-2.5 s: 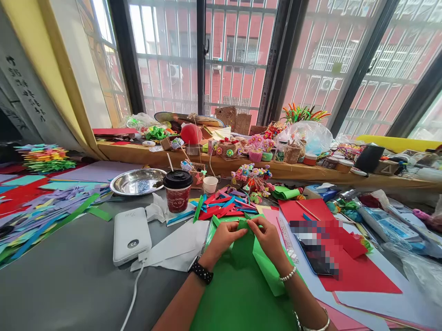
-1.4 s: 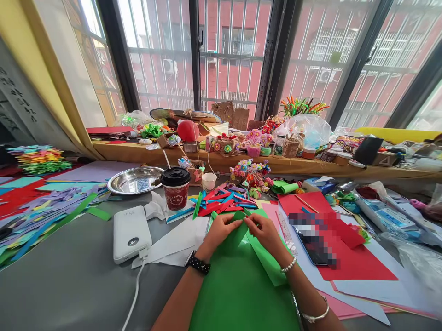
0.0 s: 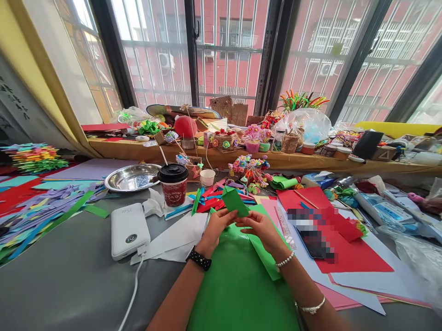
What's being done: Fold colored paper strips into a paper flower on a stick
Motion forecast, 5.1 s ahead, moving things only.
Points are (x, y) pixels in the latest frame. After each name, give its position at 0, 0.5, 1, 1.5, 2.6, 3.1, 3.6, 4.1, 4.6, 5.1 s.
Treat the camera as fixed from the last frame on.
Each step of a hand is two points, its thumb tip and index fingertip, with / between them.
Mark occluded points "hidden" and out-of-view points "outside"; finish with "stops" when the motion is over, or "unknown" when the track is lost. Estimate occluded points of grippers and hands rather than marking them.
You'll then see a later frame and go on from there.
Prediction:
left hand: (239, 212)/(241, 210) (236, 211)/(235, 210) (239, 212)/(232, 200) (243, 215)/(235, 202) (247, 219)/(239, 205) (244, 217)/(236, 205) (243, 216)/(237, 206) (241, 215)/(235, 206) stops
right hand: (242, 218)/(241, 219) (248, 219)/(242, 210) (246, 218)/(243, 216) (247, 213)/(247, 216) (245, 213)/(245, 217) (244, 213)/(245, 219) (243, 215)/(244, 221) (241, 218)/(241, 225) stops

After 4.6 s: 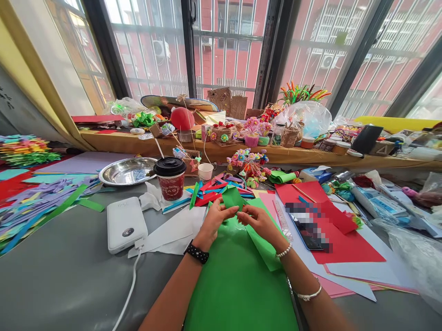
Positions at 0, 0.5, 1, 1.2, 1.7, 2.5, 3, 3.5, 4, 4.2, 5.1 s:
small green paper piece: (233, 200) (232, 198) (233, 200) (235, 205) (238, 208) (238, 212) (239, 212) (240, 214) stops
left hand: (239, 208)/(233, 199) (238, 208)/(233, 201) (234, 202)/(233, 198) (224, 197)/(226, 194) (232, 205)/(231, 201) (235, 205)/(236, 206) (237, 209)/(236, 207) (239, 209)/(239, 209) (238, 210)/(238, 211) (237, 208)/(238, 209) (237, 211)/(237, 213)
right hand: (239, 214)/(240, 222) (238, 214)/(239, 219) (245, 209)/(246, 216) (247, 210)/(249, 218) (248, 208)/(246, 204) (250, 208)/(244, 205) (247, 207)/(243, 202) (246, 207)/(243, 208) stops

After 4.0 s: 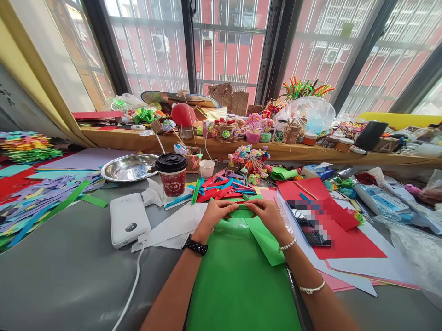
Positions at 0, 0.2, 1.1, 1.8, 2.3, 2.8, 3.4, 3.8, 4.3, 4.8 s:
small green paper piece: (241, 211) (241, 211) (241, 212) (242, 213) (242, 210) (242, 218) (231, 202) (236, 200) (239, 203) (241, 204)
left hand: (239, 206)/(239, 207) (238, 204)/(240, 205) (239, 207)/(239, 209) (239, 207)/(237, 210) (238, 205)/(236, 208) (243, 213)/(242, 217) (231, 199)/(230, 200) (237, 202)/(236, 200) (236, 204)/(235, 201) (237, 205)/(239, 200)

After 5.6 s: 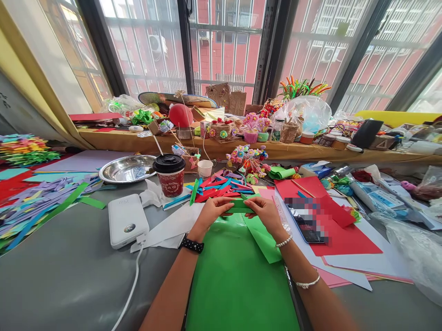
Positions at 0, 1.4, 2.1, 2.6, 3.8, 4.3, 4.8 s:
right hand: (246, 202)/(244, 203) (241, 207)/(235, 203) (240, 205)/(239, 206) (242, 203)/(238, 204) (240, 205)/(241, 205) (241, 204)/(242, 207) (243, 203)/(242, 202)

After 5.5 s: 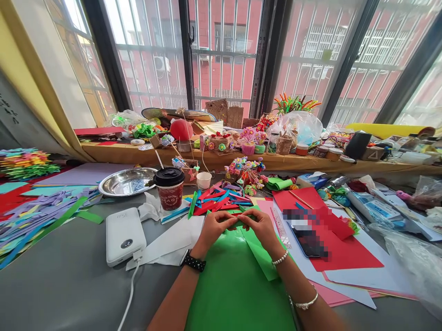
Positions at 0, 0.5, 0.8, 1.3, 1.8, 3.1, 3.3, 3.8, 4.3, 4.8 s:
left hand: (238, 219)/(237, 221) (236, 219)/(238, 215) (235, 220)/(238, 215) (234, 218)/(233, 214) (230, 213)/(227, 209) (229, 213)/(227, 212) (229, 213)/(227, 213) (230, 215)/(228, 216) (230, 215)/(229, 210) (230, 214)/(230, 212)
right hand: (240, 216)/(241, 219) (243, 215)/(242, 215) (243, 212)/(241, 216) (241, 216)/(241, 214) (238, 220)/(237, 219) (244, 217)/(244, 214) (245, 216)/(245, 215) (245, 214)/(245, 214) (247, 212)/(247, 212) (245, 214)/(245, 210)

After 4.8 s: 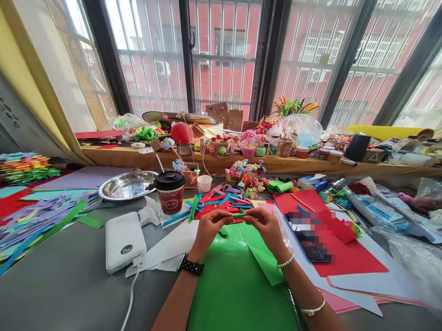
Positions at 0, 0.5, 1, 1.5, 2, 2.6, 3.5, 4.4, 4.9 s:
right hand: (247, 219)/(247, 214) (246, 220)/(247, 218) (245, 219)/(246, 218) (246, 218)/(246, 219) (245, 219)/(244, 217) (246, 218)/(244, 218) (246, 218)/(245, 221) (244, 225)/(242, 223) (244, 224)/(240, 222)

